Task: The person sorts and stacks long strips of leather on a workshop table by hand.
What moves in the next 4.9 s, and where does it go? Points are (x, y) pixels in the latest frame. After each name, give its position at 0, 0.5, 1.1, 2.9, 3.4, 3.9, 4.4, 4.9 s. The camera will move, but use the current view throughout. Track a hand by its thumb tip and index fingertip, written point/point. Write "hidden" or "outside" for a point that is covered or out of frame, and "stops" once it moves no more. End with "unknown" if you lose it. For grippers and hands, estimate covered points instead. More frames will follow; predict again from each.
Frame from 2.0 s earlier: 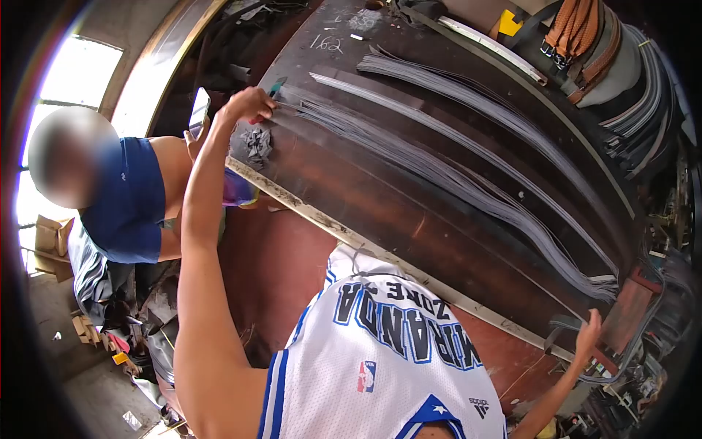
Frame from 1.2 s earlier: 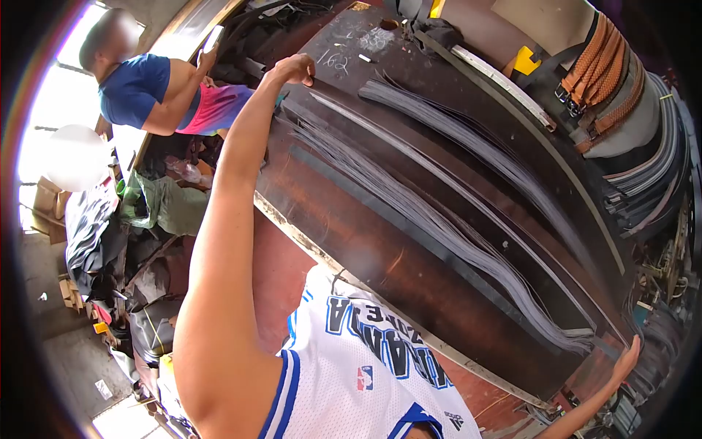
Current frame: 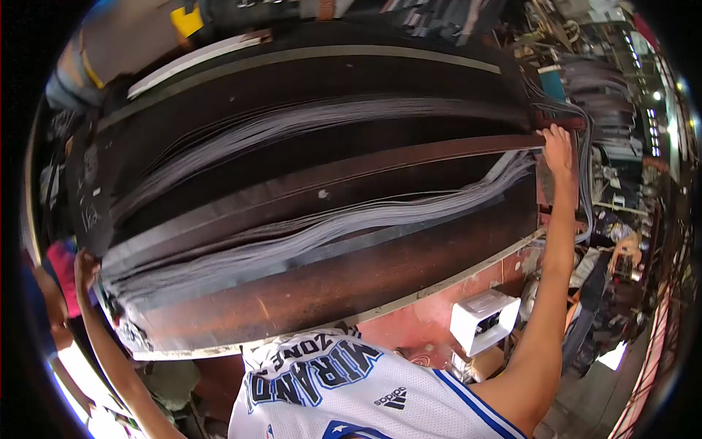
long dark brown leather strip: (318, 176) (357, 167) (269, 190) hidden hidden hidden hidden hidden
long dark brown leather strip: hidden hidden hidden (630, 409) (632, 382) (208, 307) (239, 195) (255, 207)
right hand: (545, 140)/(544, 132) (558, 134)/(559, 129) (466, 136)/(468, 121) unknown

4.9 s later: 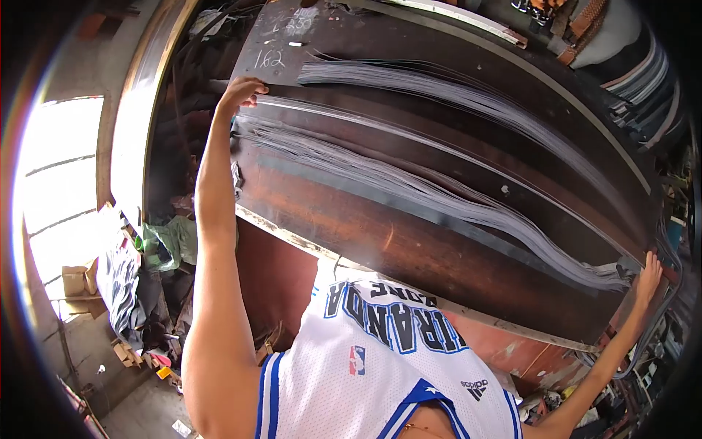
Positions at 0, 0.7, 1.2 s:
left hand: (266, 88)/(266, 89) (255, 91)/(255, 91) (254, 95)/(252, 94)
right hand: (646, 270)/(651, 250) (644, 283)/(651, 265) (642, 279)/(646, 266)

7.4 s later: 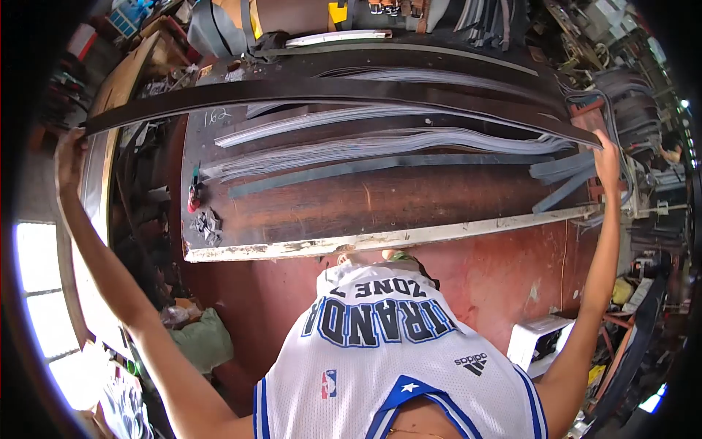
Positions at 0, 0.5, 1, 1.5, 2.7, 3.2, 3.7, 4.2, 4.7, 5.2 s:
long dark brown leather strip: (351, 90) (405, 91) (387, 103) (383, 108) (431, 109) (422, 111) (402, 110) (377, 90) (382, 95) (423, 102)
left hand: (77, 129)/(80, 132) (180, 124)/(181, 123) (211, 131)/(212, 134) (208, 134)/(207, 136) (194, 156)/(194, 159) (198, 153)/(197, 156) (202, 152)/(201, 154) (214, 143)/(211, 142) (216, 142)/(212, 141) (200, 150)/(200, 148)
right hand: (592, 145)/(591, 132) (594, 117)/(589, 101) (575, 110)/(568, 97) (576, 109)/(569, 95) (562, 123)/(557, 109) (544, 125)/(533, 106) (501, 100)/(497, 95) (512, 92)/(511, 85) (532, 97)/(524, 89) (557, 112)/(554, 107)

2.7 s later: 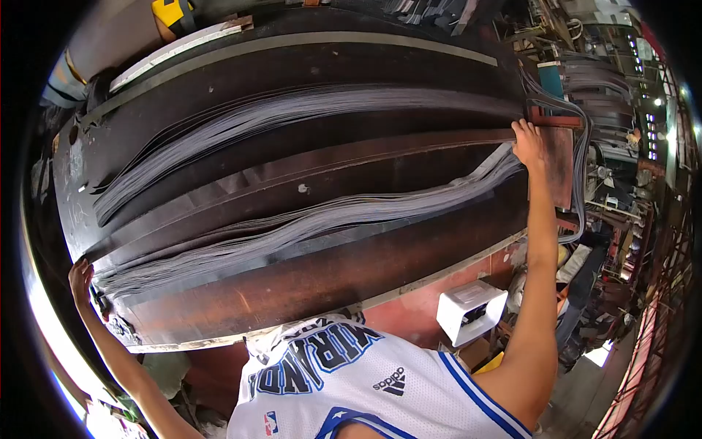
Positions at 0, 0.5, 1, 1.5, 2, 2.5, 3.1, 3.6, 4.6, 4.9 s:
long dark brown leather strip: (302, 166) (289, 170) (255, 173) (182, 193) (189, 209) (273, 178) (347, 148) (358, 142) (170, 242) (142, 265)
left hand: (81, 258)/(83, 255) (83, 257)/(84, 255) (84, 258)/(85, 254) (87, 255)/(85, 249) (88, 255)/(86, 249) (82, 261)/(81, 250) (82, 261)/(80, 254) (82, 266)/(78, 255) (89, 239)/(90, 238) (89, 241)/(88, 245)
right hand: (515, 143)/(514, 124) (488, 154)/(479, 124) (427, 124)/(422, 116) (448, 115)/(448, 107) (481, 128)/(471, 113) (514, 135)/(510, 125) (529, 131)/(530, 120) (527, 137)/(527, 126) (292, 180)/(279, 146) (236, 198)/(223, 165)

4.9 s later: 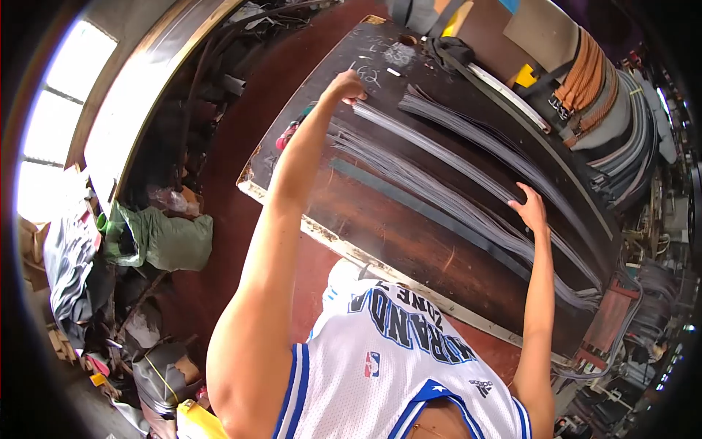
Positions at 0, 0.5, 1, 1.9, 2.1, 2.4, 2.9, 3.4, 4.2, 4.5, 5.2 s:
long dark brown leather strip: (483, 170) (486, 170) (484, 166) (456, 163) stops
red-handled knife with teal tape: (293, 128) (293, 128) (293, 128) (293, 128) (293, 128) (293, 128) (301, 125) (338, 196) (365, 219) (348, 186) (348, 83)
left hand: (364, 97)/(358, 97) (362, 118)/(384, 101) (366, 112)/(377, 105) (312, 184)/(279, 154) (301, 166)/(270, 146) (308, 166)/(273, 148) (305, 141)/(288, 128) (328, 214)/(325, 195) (318, 135)/(309, 108) (318, 193)/(324, 170) (346, 94)/(338, 86)
right hand: (511, 203)/(519, 183) (496, 189)/(502, 174) (490, 187)/(496, 172) (446, 166)/(452, 127) (427, 161)/(437, 127) (424, 208)/(434, 191) (406, 255)/(413, 245) (369, 255)/(365, 252) (360, 217)/(357, 214) (333, 192)/(340, 188) (358, 199)/(362, 191)

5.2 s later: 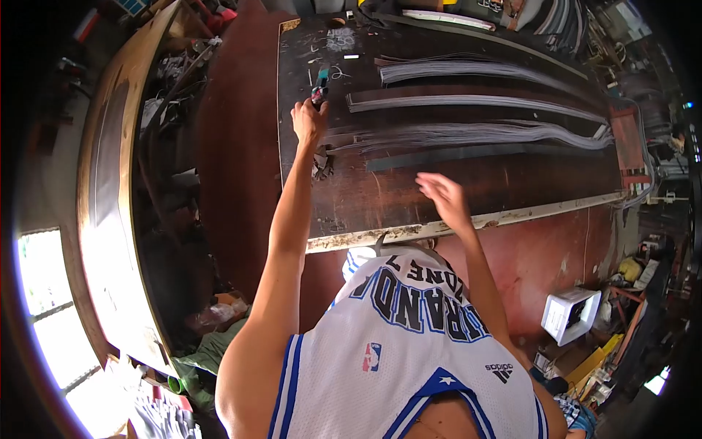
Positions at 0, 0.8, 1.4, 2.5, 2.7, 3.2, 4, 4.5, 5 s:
long blue-grey leather strip: (488, 151) (488, 151) (488, 151) (470, 148) (471, 149) (472, 150) (474, 151) (477, 151) (472, 145)
left hand: (326, 102)/(310, 101) (344, 100)/(348, 95) (352, 179)/(352, 173) (358, 165)/(352, 155) (360, 160)/(353, 153) (363, 169)/(362, 165) (363, 162)/(358, 158) stops
right hand: (425, 184)/(419, 174) (489, 179)/(487, 175) (456, 164)/(454, 159) (410, 150)/(407, 145) (409, 151)/(406, 145) (413, 153)/(407, 144) (414, 154)/(416, 151) stops

